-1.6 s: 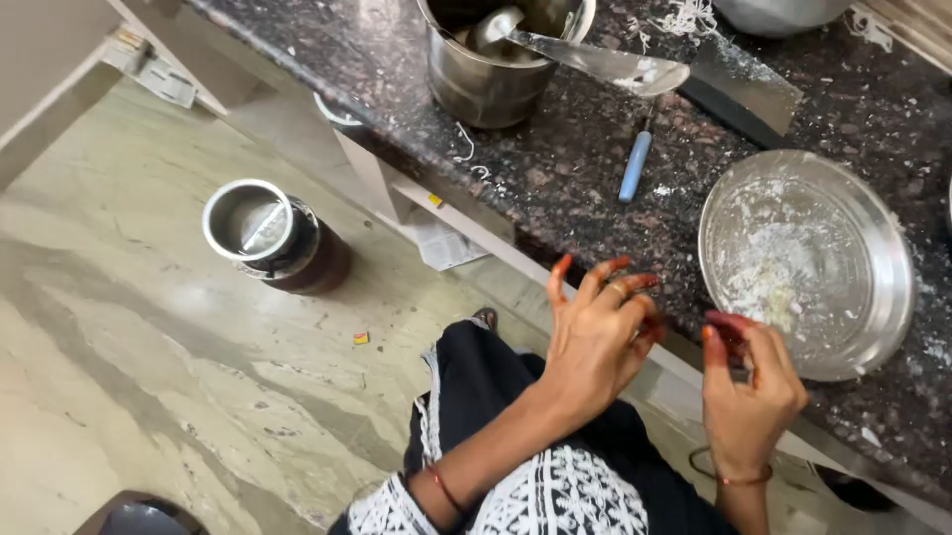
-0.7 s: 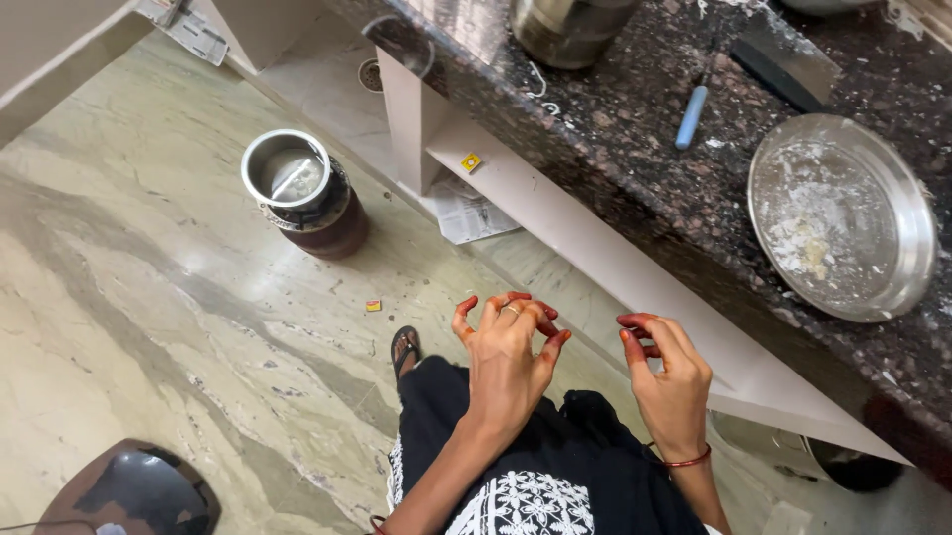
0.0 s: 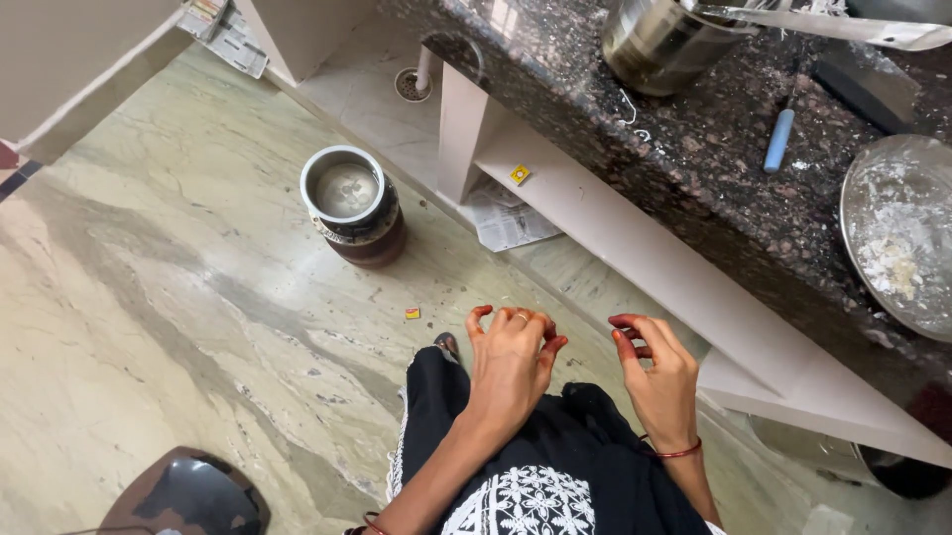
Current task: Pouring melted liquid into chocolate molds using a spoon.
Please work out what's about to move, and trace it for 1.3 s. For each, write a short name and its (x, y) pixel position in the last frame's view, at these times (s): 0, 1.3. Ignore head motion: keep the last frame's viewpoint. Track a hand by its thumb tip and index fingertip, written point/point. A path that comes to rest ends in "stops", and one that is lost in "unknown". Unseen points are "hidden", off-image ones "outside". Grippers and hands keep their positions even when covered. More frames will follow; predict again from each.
left hand: (560, 342)/(550, 334) (515, 298)/(510, 296)
right hand: (616, 333)/(615, 318) (775, 221)/(764, 201)

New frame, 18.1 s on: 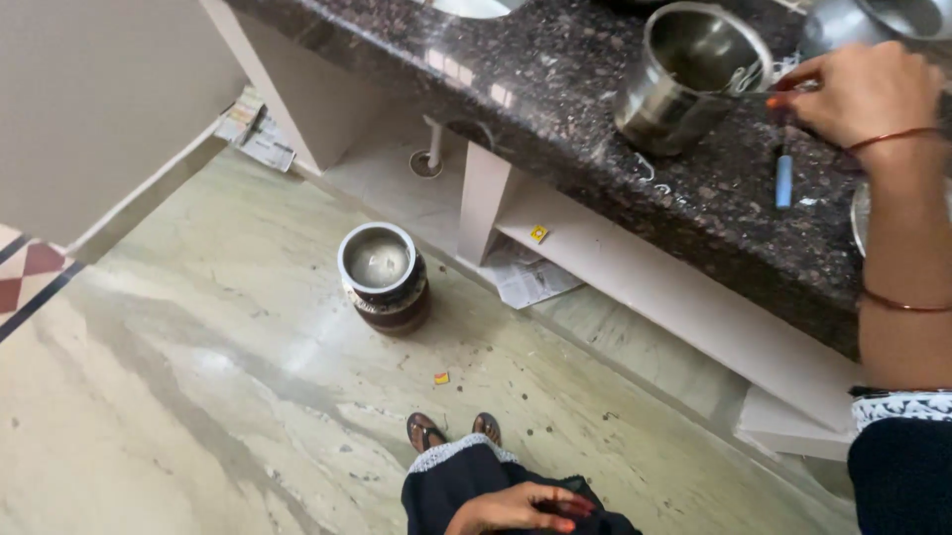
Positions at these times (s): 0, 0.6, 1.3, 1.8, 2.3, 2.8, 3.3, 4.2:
steel ladle: (773, 91) (748, 99) (748, 99) hidden hidden hidden hidden hidden
right hand: (779, 108)/(793, 86) (779, 116)/(807, 66) unknown

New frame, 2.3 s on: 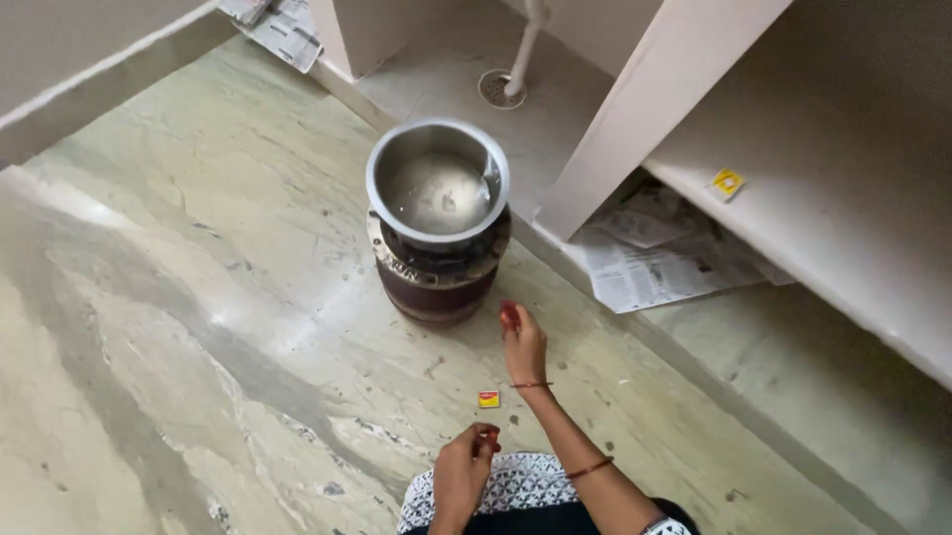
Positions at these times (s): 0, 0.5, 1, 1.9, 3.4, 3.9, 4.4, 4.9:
left hand: (491, 436)/(494, 432) (483, 420)/(472, 406) (473, 422)/(465, 409) (465, 423)/(456, 411) stops
right hand: (506, 315)/(506, 307) (454, 275)/(473, 262) (438, 260)/(459, 251) (437, 261)/(450, 262) (438, 258)/(449, 263) (444, 252)/(447, 253) (446, 245)/(446, 241) (449, 235)/(451, 231)

